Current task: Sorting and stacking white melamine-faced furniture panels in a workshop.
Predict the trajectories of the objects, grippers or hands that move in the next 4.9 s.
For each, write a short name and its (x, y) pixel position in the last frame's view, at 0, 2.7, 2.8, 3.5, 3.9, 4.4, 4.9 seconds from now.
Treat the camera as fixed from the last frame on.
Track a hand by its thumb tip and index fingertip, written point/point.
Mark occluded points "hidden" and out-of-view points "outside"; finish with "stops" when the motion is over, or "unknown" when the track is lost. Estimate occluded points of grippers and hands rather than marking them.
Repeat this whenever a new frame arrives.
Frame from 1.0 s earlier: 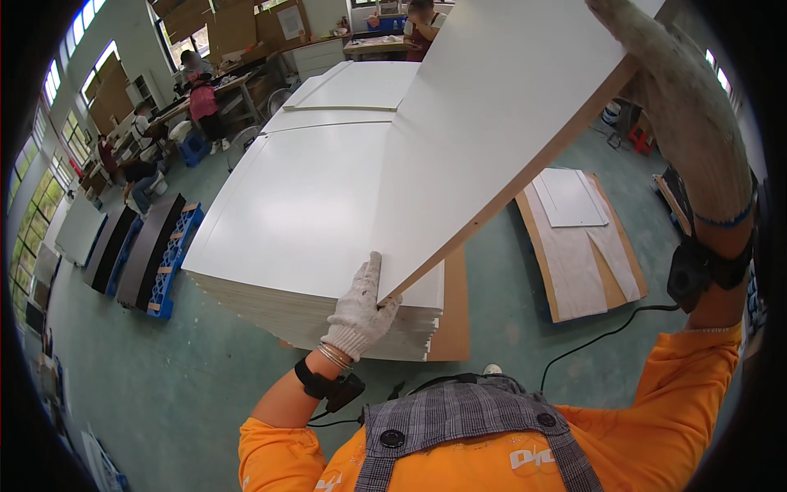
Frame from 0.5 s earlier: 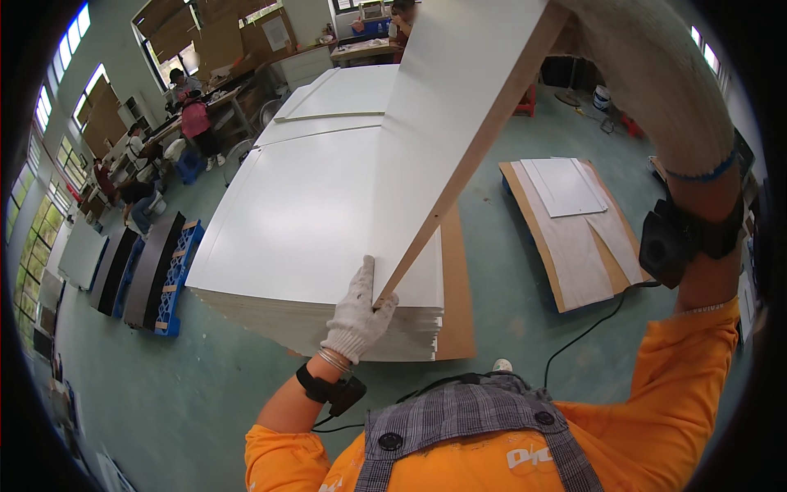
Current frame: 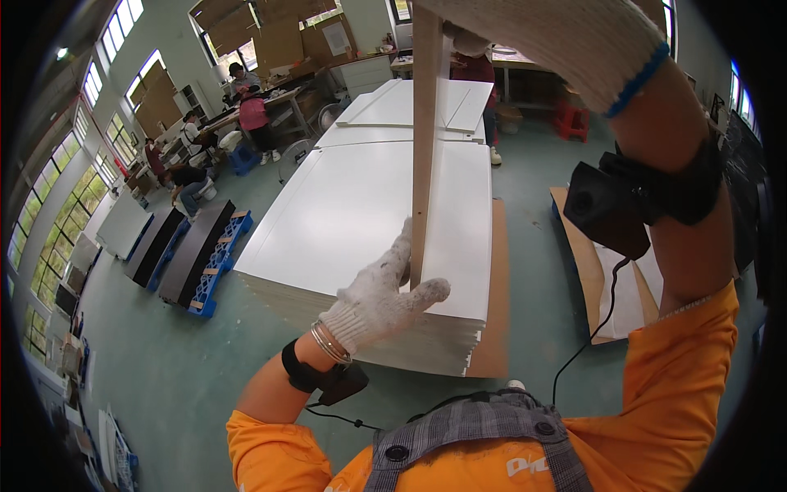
white melamine panel with groove and drilled holes: (427, 129) (619, 255) (619, 258) (669, 357) (658, 385) (668, 393) (650, 408)
left hand: (446, 284)/(410, 232) (446, 145)/(467, 147) (464, 150)/(483, 152) (656, 261)/(643, 252) (648, 299)/(643, 298) (633, 350)/(625, 353) (604, 371)/(588, 370)

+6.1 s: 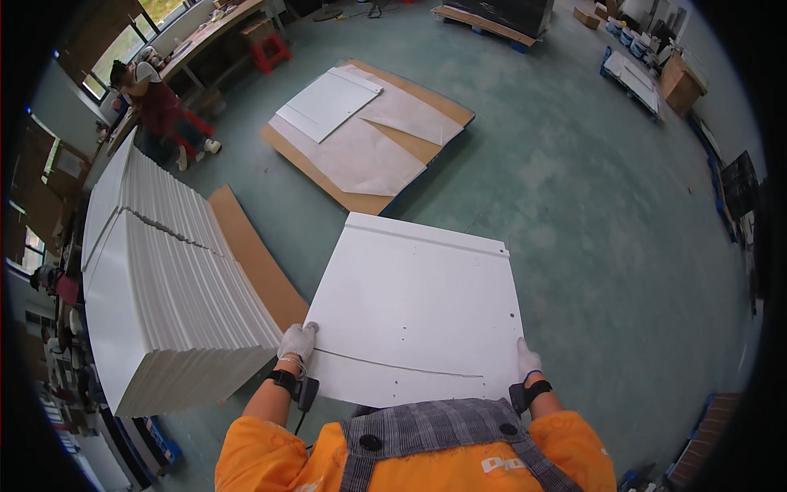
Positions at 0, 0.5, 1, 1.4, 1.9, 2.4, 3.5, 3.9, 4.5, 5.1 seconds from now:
white melamine panel with groove and drilled holes: (416, 307) (414, 327) (414, 332) (416, 318) (400, 253) (383, 198) (390, 157) (371, 157) (372, 164) (364, 171)
left hand: (312, 323)/(304, 333) (308, 341)/(300, 347) (310, 347)/(303, 357) (311, 334)/(305, 344) (304, 262)/(297, 275) (298, 197)/(291, 210) (324, 144)/(319, 155) (308, 149)/(303, 159) (308, 152)/(302, 162) (299, 161)/(293, 172)
right hand: (522, 337)/(522, 355) (519, 329)/(522, 345) (519, 326)/(521, 341) (520, 321)/(520, 335) (503, 265)/(507, 284) (484, 224)/(489, 246) (488, 185)/(491, 198) (458, 172)/(464, 189) (456, 180)/(464, 197) (448, 186)/(457, 203)

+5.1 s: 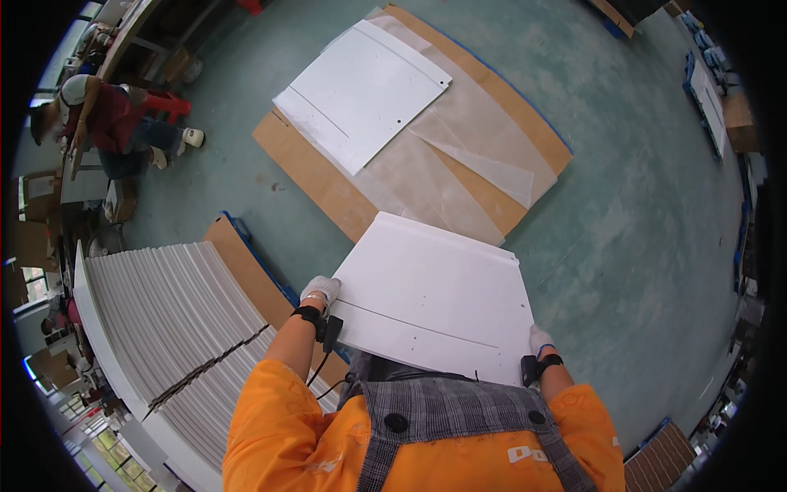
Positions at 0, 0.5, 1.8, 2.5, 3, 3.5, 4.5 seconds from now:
white melamine panel with groove and drilled holes: (433, 295) (442, 287) (498, 221) (483, 189) (472, 183) (468, 182) (463, 186)
left hand: (336, 282)/(328, 288) (347, 265)/(338, 270) (409, 195)/(392, 203) (401, 170)/(392, 177) (398, 161)/(391, 165) (395, 159)/(391, 161) (380, 175)/(389, 163)
right hand: (531, 324)/(532, 335) (535, 324)/(533, 336) (581, 272)/(576, 286) (557, 250)/(546, 263) (533, 247)/(520, 249) (525, 250)/(513, 254) (534, 252)/(525, 255)

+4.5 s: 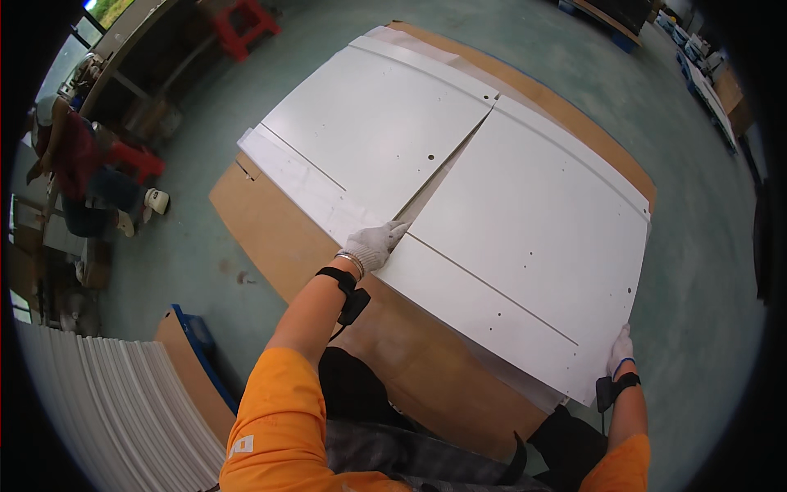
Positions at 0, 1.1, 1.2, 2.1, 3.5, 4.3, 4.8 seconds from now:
white melamine panel with groove and drilled holes: (529, 246) (524, 243) (524, 243) (520, 239) (524, 229) (535, 226) (536, 235)
left hand: (394, 243)/(407, 221) (348, 313)/(365, 298) (351, 314)/(369, 296) (379, 325)/(402, 301) (395, 295)/(396, 242) (395, 294)/(393, 240) (393, 291)/(393, 236)
right hand: (627, 323)/(611, 331) (620, 325)/(602, 331) (620, 324)/(602, 331) (616, 326)/(598, 329) (604, 329)/(590, 344) (602, 330)/(594, 350) (659, 280)/(646, 294)

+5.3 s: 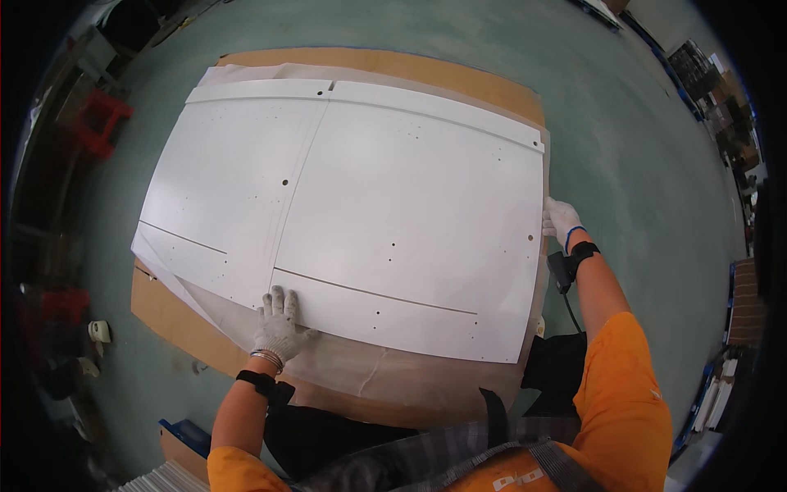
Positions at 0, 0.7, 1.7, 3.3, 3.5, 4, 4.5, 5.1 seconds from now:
white melamine panel with groove and drilled holes: (408, 219) (405, 224) (404, 229) (418, 221) (420, 219) (414, 222) (410, 229) (432, 263)
right hand: (546, 196)/(543, 210) (496, 130)/(505, 113) (473, 125)/(481, 109) (514, 152)/(519, 125) (520, 151)/(523, 126) (521, 149)/(520, 125) (517, 245)/(508, 233) (643, 211)/(648, 214)

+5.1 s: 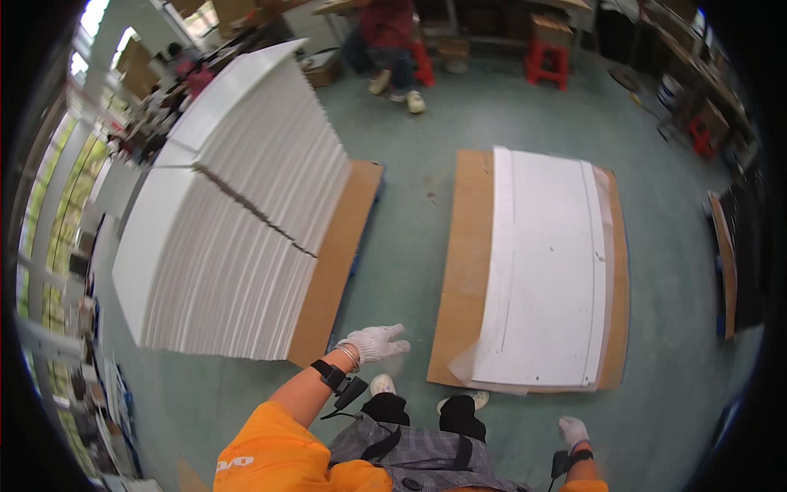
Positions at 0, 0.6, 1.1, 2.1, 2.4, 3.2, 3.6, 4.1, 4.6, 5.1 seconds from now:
left hand: (407, 344)/(394, 324) (230, 410)/(225, 393) (197, 442)/(190, 432) (155, 348)/(137, 329) (155, 344)/(140, 327) (158, 340)/(144, 329) stops
right hand: (562, 420)/(560, 427) (463, 412)/(468, 415) (346, 372)/(359, 366) (374, 346)/(384, 354) (381, 374)/(393, 384) (373, 375)/(381, 384) (361, 367)/(367, 380) (361, 372)/(370, 378) (353, 373)/(360, 380) (355, 374)/(363, 382)

